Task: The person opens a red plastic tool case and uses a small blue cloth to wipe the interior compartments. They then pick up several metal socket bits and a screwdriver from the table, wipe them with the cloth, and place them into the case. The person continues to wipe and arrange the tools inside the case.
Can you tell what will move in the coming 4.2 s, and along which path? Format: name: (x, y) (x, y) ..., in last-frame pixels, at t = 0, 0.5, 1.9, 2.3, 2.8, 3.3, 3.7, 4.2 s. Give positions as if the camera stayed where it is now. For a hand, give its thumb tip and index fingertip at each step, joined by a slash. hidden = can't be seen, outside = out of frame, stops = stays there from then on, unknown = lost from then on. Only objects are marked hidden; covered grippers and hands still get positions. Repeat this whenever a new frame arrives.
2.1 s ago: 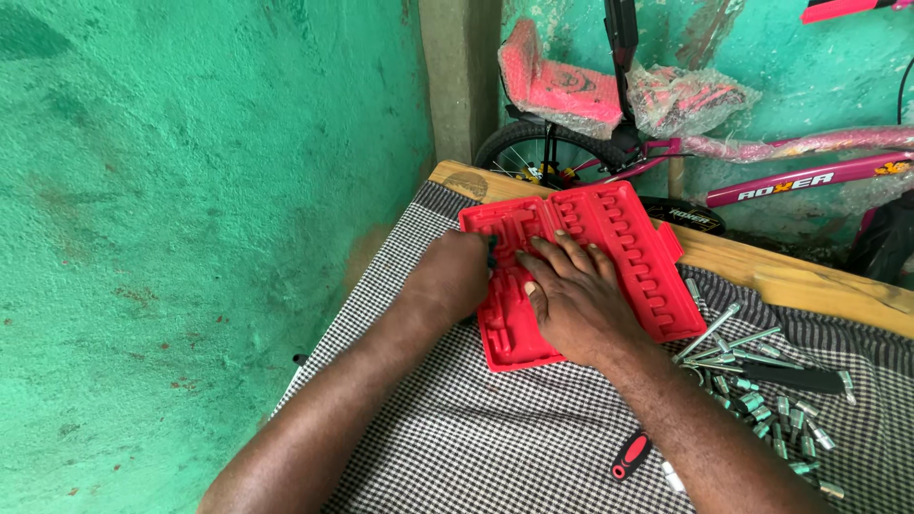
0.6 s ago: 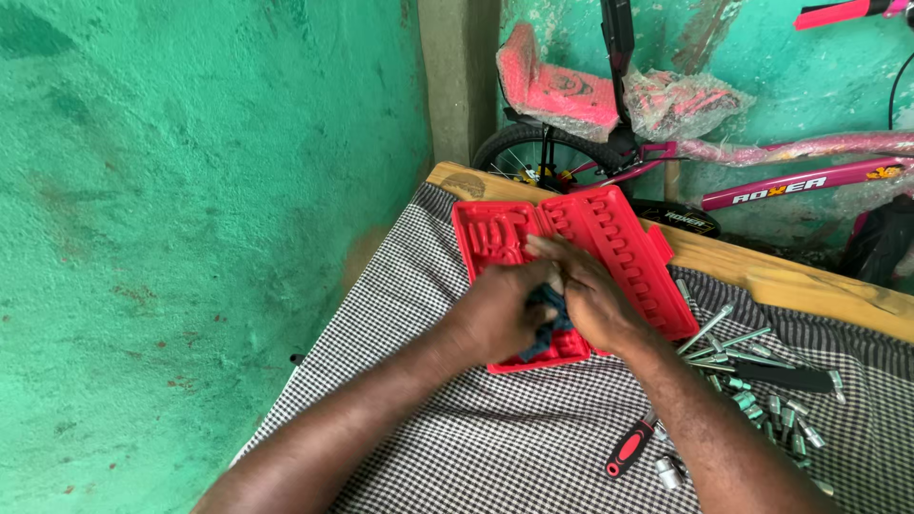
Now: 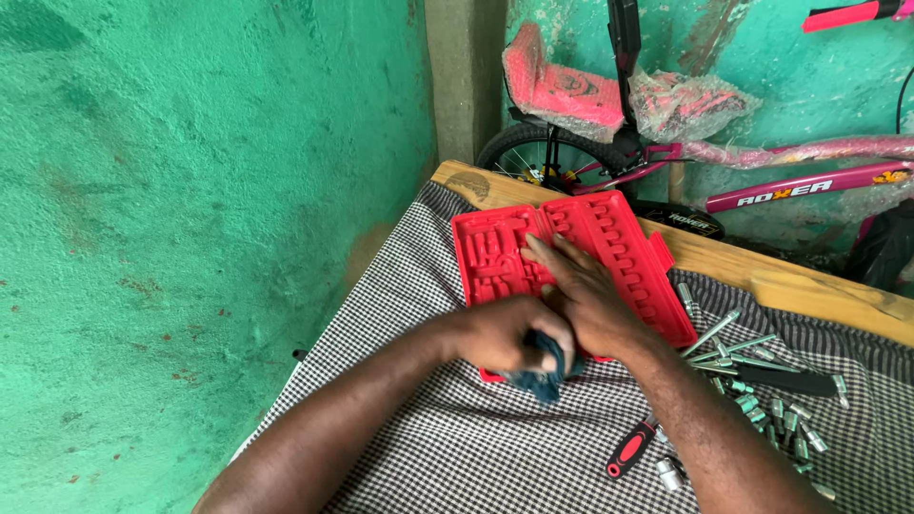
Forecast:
small blue cloth: (544, 367) (534, 306) hidden (486, 235) (485, 292) (609, 440) (615, 405) (503, 232)
left hand: (547, 369)/(574, 361) (530, 299)/(552, 272) (518, 362)/(526, 345) (487, 260)/(483, 246) (492, 320)/(484, 323) (598, 428)/(617, 404) (590, 411)/(621, 385) (508, 214)/(496, 201)
right hand: (537, 285)/(533, 235) (569, 254)/(568, 217) (542, 292)/(545, 226) (540, 292)/(545, 230) (543, 296)/(539, 235) (535, 279)/(548, 222) (602, 264)/(590, 224) (676, 321)/(688, 305)

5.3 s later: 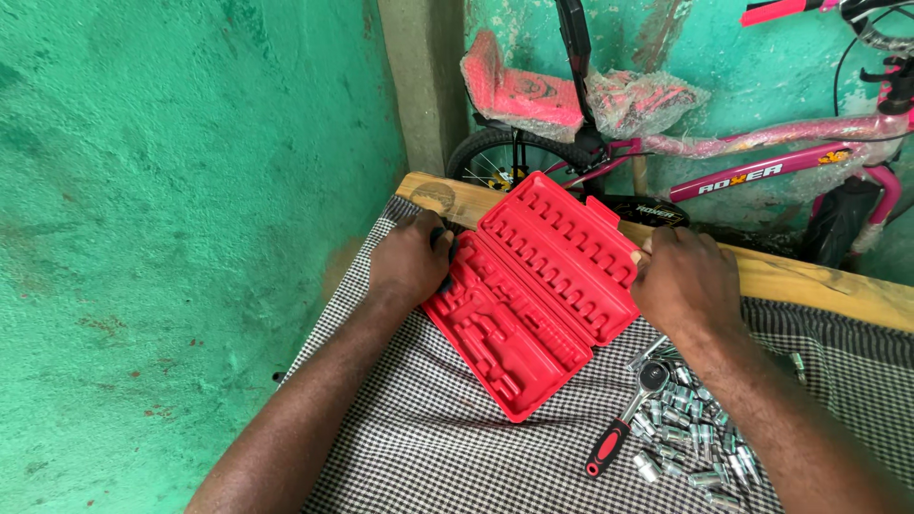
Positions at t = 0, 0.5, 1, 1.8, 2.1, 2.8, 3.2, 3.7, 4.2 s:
red plastic tool case: (534, 290) (536, 289) (536, 289) (546, 264) (533, 272) (519, 269) (513, 276) (520, 270) (523, 265)
small blue cloth: (443, 246) (445, 237) (483, 247) (500, 291) (506, 306) (539, 308) (528, 304) (548, 324) (599, 335)
left hand: (449, 237)/(436, 228) (445, 232)/(433, 223) (489, 252)/(480, 248) (524, 328)/(542, 311) (479, 312)/(493, 301) (559, 328)/(539, 315) (550, 310)/(533, 309) (559, 332)/(548, 329) (608, 352)/(594, 346)
right hand: (640, 260)/(655, 251) (640, 273)/(657, 273) (658, 286)/(675, 268) (649, 302)/(649, 321) (592, 365)/(593, 371) (596, 342)/(586, 324) (532, 378)/(529, 363) (568, 369)/(556, 346) (703, 381)/(685, 362)

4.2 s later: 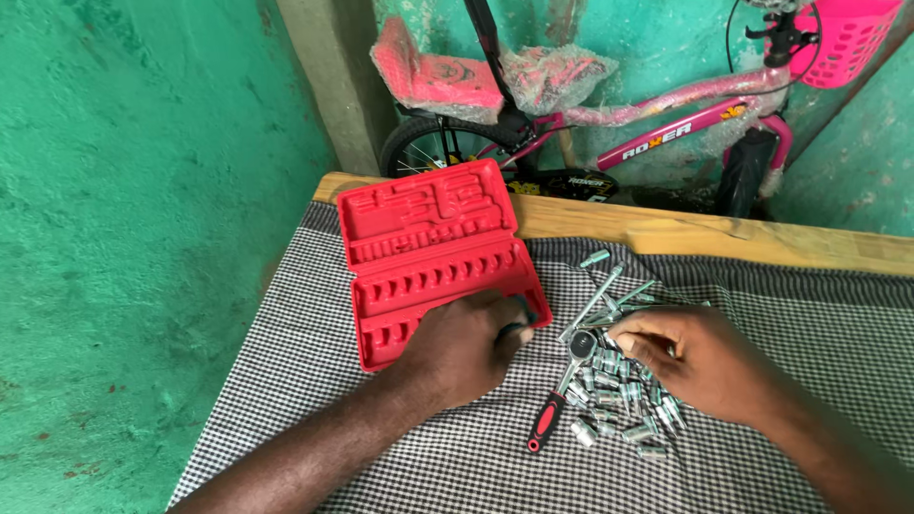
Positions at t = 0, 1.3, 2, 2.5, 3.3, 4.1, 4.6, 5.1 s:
small blue cloth: (520, 318) (607, 359) (605, 344) (581, 314) (589, 358) (587, 359) (583, 357) (567, 345)
small metal socket bit: hidden (631, 400) hidden hidden hidden hidden (589, 332) (598, 317)
left hand: (529, 334)/(517, 330) (593, 363)/(603, 339) (593, 352)/(599, 329) (583, 327)/(569, 308) (586, 323)/(572, 347) (577, 318)/(568, 344) (585, 336)/(568, 328) (554, 308)/(551, 304)
right hand: (623, 347)/(606, 331) (625, 424)/(637, 395) (632, 300)/(613, 295) (595, 319)/(588, 333) (597, 326)/(594, 323) (596, 319)/(586, 324) (600, 324)/(592, 328) (616, 308)/(597, 322)

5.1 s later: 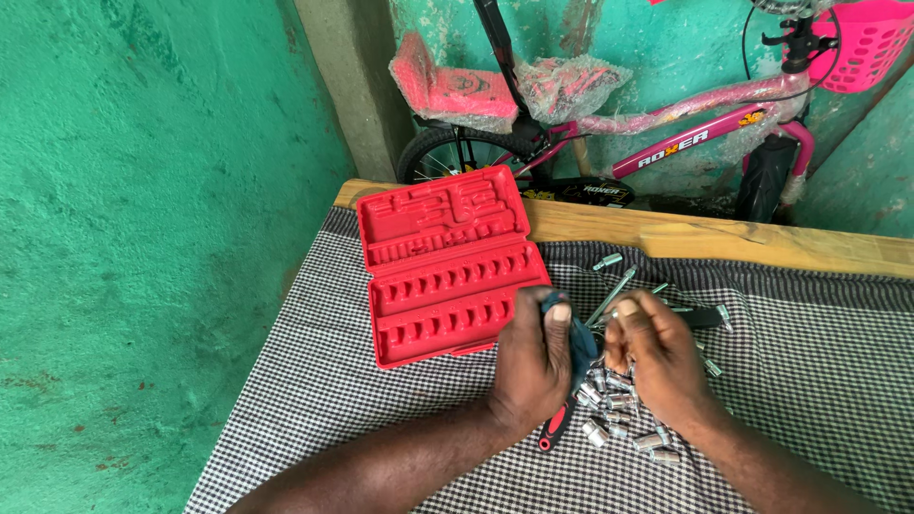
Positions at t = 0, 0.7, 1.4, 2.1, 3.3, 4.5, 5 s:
small blue cloth: (577, 343) (598, 357) (589, 331) (597, 338) (579, 316) (562, 318) (564, 312)
small metal socket bit: (608, 317) (609, 318) (610, 318) (607, 318) hidden (597, 314) (588, 326)
left hand: (565, 307)/(562, 304) (597, 323)/(584, 340) (590, 331)/(578, 308) (595, 326)/(579, 333) (586, 314)/(568, 328) (578, 310)/(570, 314) (583, 307)/(582, 310)
right hand: (626, 308)/(607, 323) (612, 316)/(599, 327) (625, 314)/(612, 329) (610, 326)/(601, 315) (589, 344)/(569, 354) (598, 327)/(602, 326) (590, 340)/(594, 341)

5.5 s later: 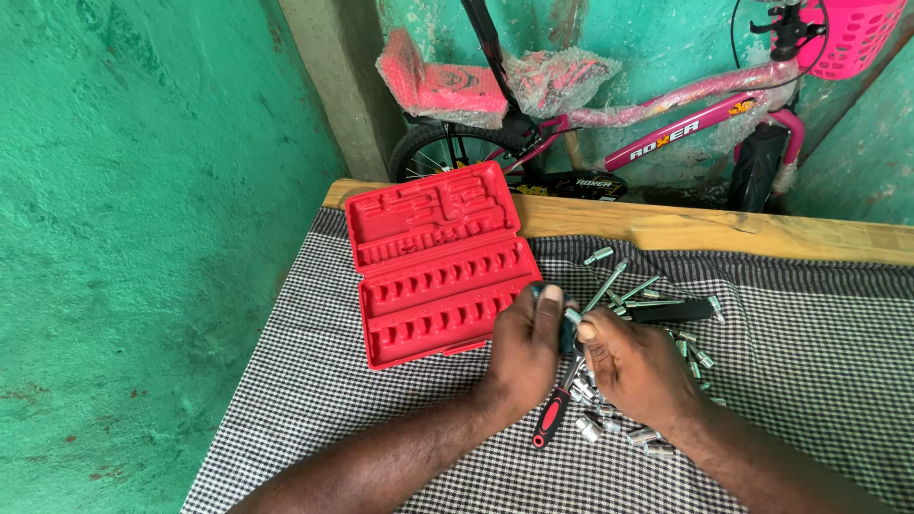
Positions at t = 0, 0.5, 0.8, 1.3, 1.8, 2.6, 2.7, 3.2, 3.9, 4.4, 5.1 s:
red plastic tool case: (441, 258) (441, 258) (441, 258) (441, 258) (441, 258) (441, 258) (442, 260) (444, 290) stops
small blue cloth: (561, 323) (566, 313) (550, 309) (566, 315) (570, 312) (566, 315) (546, 314) (558, 308) (577, 298) (586, 310) (581, 325)
small metal socket bit: (574, 317) hidden hidden hidden hidden (596, 306) (597, 304) (583, 306) (583, 324) (588, 321) (596, 317)
left hand: (564, 298)/(572, 311) (581, 314)/(570, 317) (575, 302)/(568, 322) (586, 313)/(571, 337) (582, 314)/(576, 307) (556, 322)/(539, 320) (519, 334)/(516, 327) (513, 398)/(514, 391) (571, 310)/(560, 319) (598, 327)/(590, 303) (576, 300)/(567, 323)
right hand: (581, 336)/(591, 334) (592, 332)/(601, 321) (581, 339)/(585, 339) (594, 329)/(601, 334) (591, 331)/(601, 323) (609, 311)/(601, 332) (610, 310)/(603, 328) (595, 312)/(593, 320) (593, 320)/(593, 328) (602, 318)/(597, 334) (608, 333)/(602, 311)

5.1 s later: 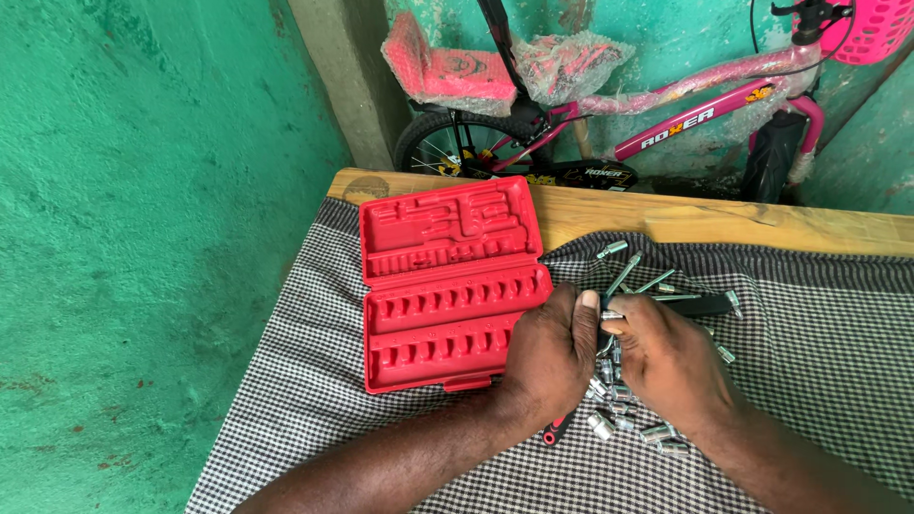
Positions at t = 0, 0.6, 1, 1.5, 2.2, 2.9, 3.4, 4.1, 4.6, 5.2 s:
small blue cloth: (597, 323) (600, 329) (602, 327) (598, 330) (586, 328) (574, 326) (504, 270) (527, 271) (546, 272) (616, 342)
small metal socket bit: (611, 314) (607, 312) (610, 311) (612, 308) (603, 298) (590, 310) (526, 274) hidden hidden (538, 282)
left hand: (593, 297)/(582, 321) (593, 300)/(586, 322) (598, 306)/(585, 319) (593, 302)/(584, 325) (587, 332)/(566, 332) (589, 330)/(591, 309) (539, 278)/(522, 274) (540, 283)/(518, 280) (568, 283)/(552, 266) (580, 366)/(622, 318)
right hand: (624, 331)/(619, 308) (612, 317)/(614, 322) (612, 312)/(618, 322) (600, 317)/(607, 307) (604, 310)/(600, 294) (594, 318)/(602, 340) (582, 350)/(544, 299) (583, 351)/(545, 298) (621, 304)/(607, 284) (706, 345)/(706, 346)

